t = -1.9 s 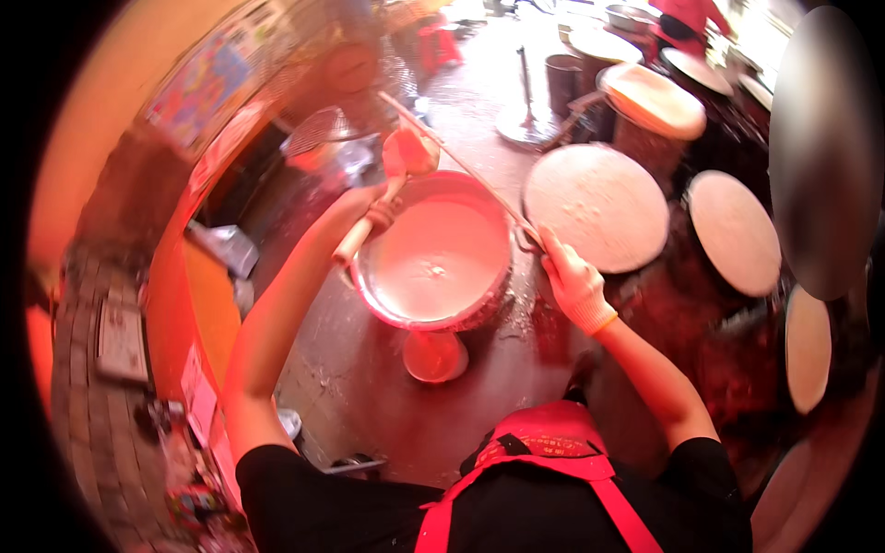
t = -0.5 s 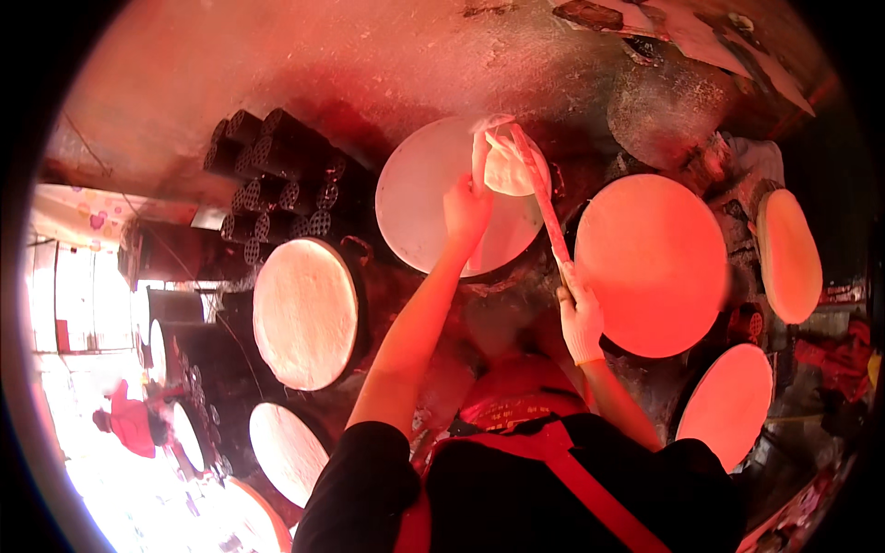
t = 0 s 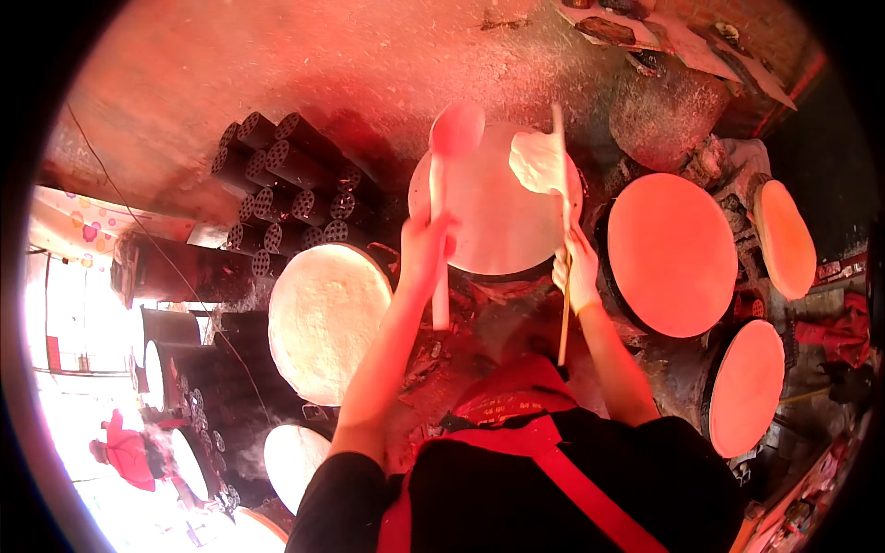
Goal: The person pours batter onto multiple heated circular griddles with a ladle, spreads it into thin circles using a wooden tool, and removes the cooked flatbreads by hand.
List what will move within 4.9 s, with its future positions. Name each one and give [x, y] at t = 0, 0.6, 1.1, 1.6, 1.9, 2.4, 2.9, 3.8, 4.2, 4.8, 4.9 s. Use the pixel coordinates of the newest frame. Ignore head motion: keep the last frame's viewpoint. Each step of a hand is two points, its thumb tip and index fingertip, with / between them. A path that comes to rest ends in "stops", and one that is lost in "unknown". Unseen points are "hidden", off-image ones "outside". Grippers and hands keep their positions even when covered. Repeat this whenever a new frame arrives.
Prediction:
metal ladle with wooden handle: [440, 187] [399, 331] [412, 333] [436, 346] [448, 341] [479, 380] [470, 361] [410, 469] [439, 448] [486, 391] [486, 386]
long flat wooden spreader: [566, 221] [516, 217] [510, 214] [520, 201] [576, 192] [566, 189] [578, 197] [452, 280] [486, 289] [553, 277] [572, 256]
left hand: [451, 217]/[455, 206] [406, 339]/[425, 363] [419, 346]/[439, 345] [456, 352]/[466, 354] [454, 350]/[471, 353] [486, 383]/[501, 378] [479, 372]/[494, 370] [421, 479]/[433, 480] [447, 463]/[460, 461] [484, 408]/[500, 395] [484, 398]/[497, 382]
right hand: [571, 234]/[569, 220] [527, 223]/[523, 208] [518, 219]/[511, 208] [547, 216]/[537, 207] [581, 197]/[568, 190] [572, 185]/[558, 184] [601, 231]/[590, 223] [455, 280]/[455, 263] [487, 279]/[482, 266] [573, 287]/[560, 273] [588, 267]/[579, 260]

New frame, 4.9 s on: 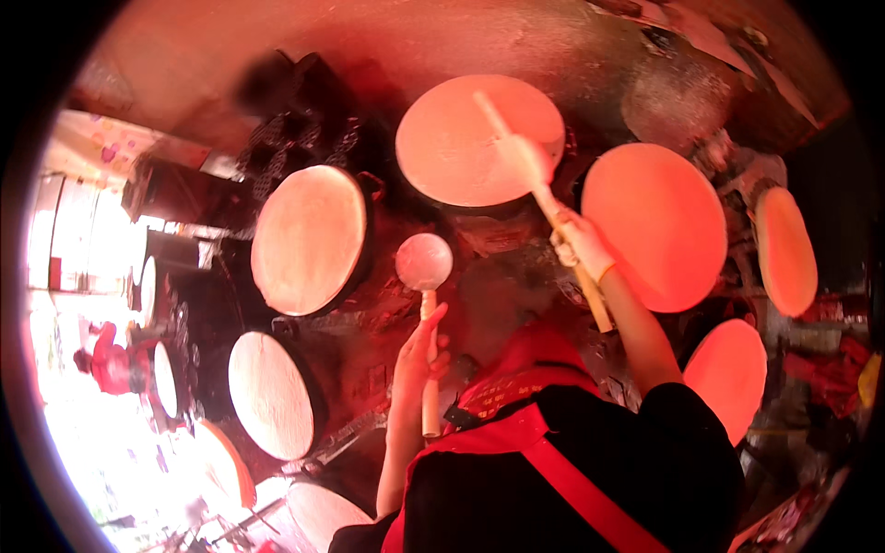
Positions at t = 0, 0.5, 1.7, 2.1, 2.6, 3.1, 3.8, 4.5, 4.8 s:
metal ladle with wooden handle: [429, 307] [428, 282] [468, 192] [411, 282] [280, 429] [302, 444] [273, 460] outside outside
long flat wooden spreader: [546, 205] [554, 203] [519, 226] [501, 250] [346, 280] [302, 323] [171, 276] [159, 435] [221, 412]
thin round flatbread: [308, 239] [308, 239] [308, 239] [308, 239] [308, 239] [303, 240] [224, 269] [185, 468] [222, 454]
left hand: [424, 318]/[443, 308] [444, 299]/[451, 299] [469, 209]/[473, 209] [410, 290]/[420, 293] [307, 434]/[309, 435] [312, 454]/[313, 444] [283, 467]/[278, 456] outside outside
right hand: [561, 218]/[553, 210] [549, 200]/[549, 181] [530, 239]/[522, 226] [528, 272]/[525, 253] [365, 290]/[371, 283] [320, 292]/[317, 285] [183, 287]/[191, 285] [151, 441]/[153, 440] [218, 419]/[220, 418]

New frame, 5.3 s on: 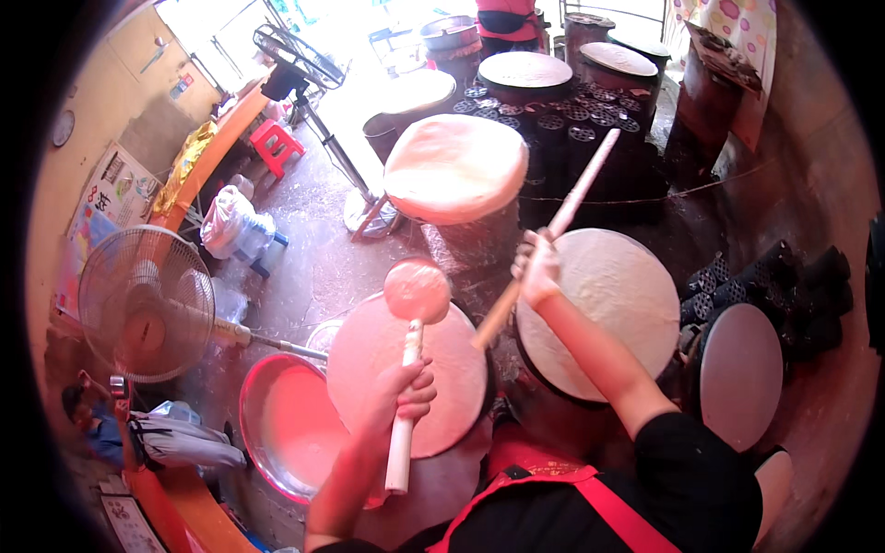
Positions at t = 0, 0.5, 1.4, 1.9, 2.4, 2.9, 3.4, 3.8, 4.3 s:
metal ladle with wooden handle: [413, 341] [759, 340] [801, 344] [706, 380] [663, 396] [652, 406] [658, 449] [647, 468] [642, 466]
long flat wooden spreader: [548, 238] [777, 418] [746, 431] [727, 417] [729, 441] [744, 431] [744, 428] [740, 418] [747, 409]
left hand: [420, 362]/[430, 361] [745, 366]/[739, 357] [790, 362]/[786, 355] [696, 399]/[683, 418] [656, 417]/[646, 438] [650, 424]/[653, 430] [655, 457]/[658, 468] [648, 474]/[651, 479] [644, 474]/[647, 475]
right hand: [550, 234]/[535, 240] [773, 450]/[785, 426] [734, 440]/[746, 430] [729, 416]/[736, 409] [728, 438]/[737, 430] [738, 441]/[743, 428] [746, 437]/[746, 422] [747, 434]/[743, 420] [756, 423]/[750, 410]

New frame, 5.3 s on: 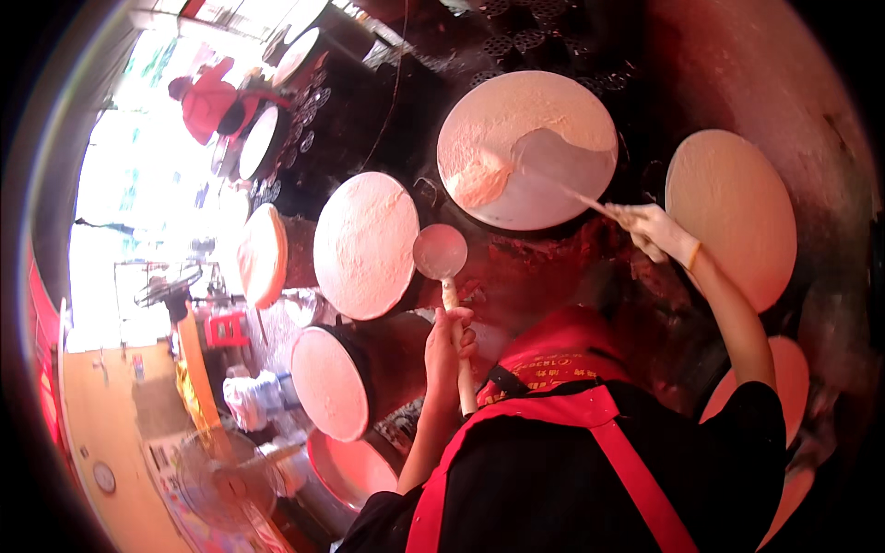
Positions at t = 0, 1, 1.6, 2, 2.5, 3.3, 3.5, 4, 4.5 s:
metal ladle with wooden handle: [449, 297] [376, 367] [424, 342] [460, 332] [434, 309] [463, 274] [483, 220] [452, 242] [374, 355]
long flat wooden spreader: [597, 206] [516, 257] [571, 241] [618, 214] [594, 202] [578, 238] [603, 241] [609, 214] [485, 248]
left hand: [438, 313]/[466, 318] [384, 380]/[395, 382] [420, 353]/[443, 358] [460, 347]/[480, 348] [438, 326]/[455, 320] [476, 289]/[475, 296] [496, 231]/[495, 238] [460, 247]/[460, 255] [381, 364]/[389, 358]
right hand: [626, 219]/[614, 213] [517, 259]/[524, 242] [574, 245]/[568, 236] [631, 224]/[621, 213] [586, 215]/[590, 196] [592, 261]/[589, 245] [604, 267]/[610, 249] [609, 222]/[611, 207] [490, 260]/[493, 242]

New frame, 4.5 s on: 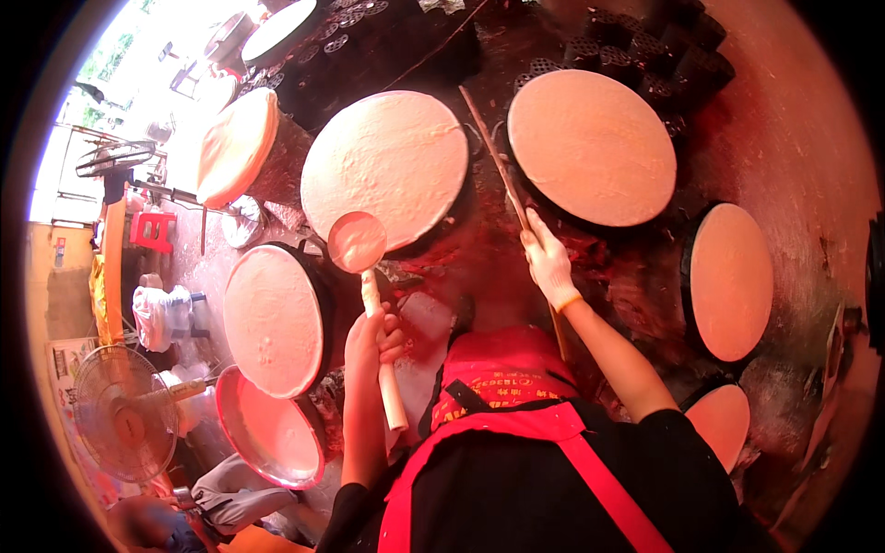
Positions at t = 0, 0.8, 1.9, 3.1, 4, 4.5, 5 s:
metal ladle with wooden handle: [371, 294] [364, 224] [603, 509] [697, 502] [572, 519] [431, 448] [423, 443]
long flat wooden spreader: [523, 218] [551, 367] outside [690, 541] [598, 537] [409, 449] [398, 449]
thin round flatbread: [626, 536] [626, 536] [626, 536] outside [684, 542] stops
left hand: [380, 309]/[387, 303] [367, 247]/[375, 241] [591, 510]/[591, 512] [690, 511]/[683, 504] [564, 525]/[555, 522] [428, 461]/[429, 457] [416, 459]/[420, 453]
right hand: [528, 232]/[530, 216] [550, 401]/[567, 384] outside outside outside/[575, 547] [533, 472]/[532, 470] [538, 473]/[532, 469]

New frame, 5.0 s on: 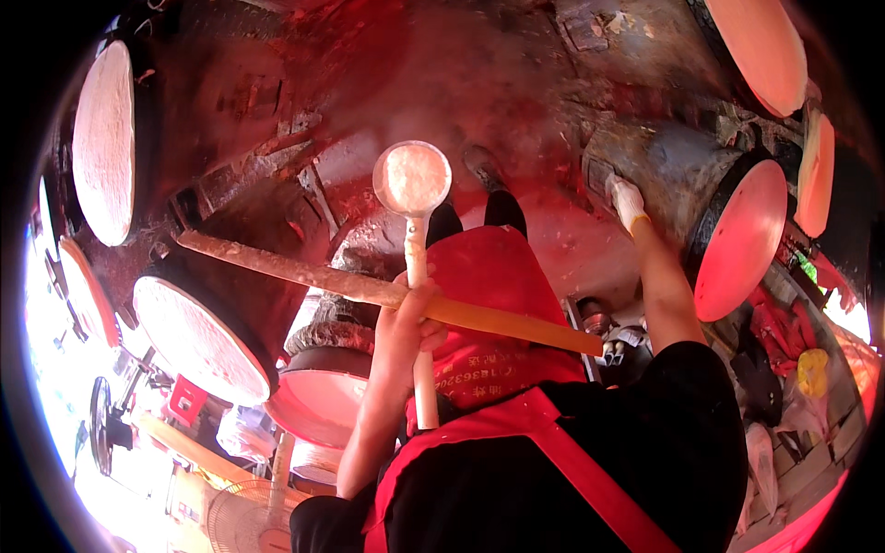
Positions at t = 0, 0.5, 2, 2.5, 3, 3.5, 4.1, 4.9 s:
metal ladle with wooden handle: [416, 252] [425, 270] [372, 376] [340, 470] outside [400, 507] [791, 386] [834, 286]
long flat wooden spreader: [393, 294] [408, 314] [331, 403] [359, 421] [333, 530] [547, 376] [775, 378] [739, 295]
left hand: [428, 284]/[432, 269] [438, 299]/[442, 283] [383, 376]/[378, 372] [343, 468]/[339, 468] outside/[342, 546] [399, 516]/[409, 502] [777, 397]/[788, 385] [817, 295]/[811, 287]
right hand: [615, 177]/[605, 179] [616, 178]/[610, 177] [366, 380]/[340, 390] [423, 393]/[384, 408] [400, 492]/[371, 528] [594, 391]/[584, 374] [747, 394]/[766, 387] [726, 307]/[733, 295]

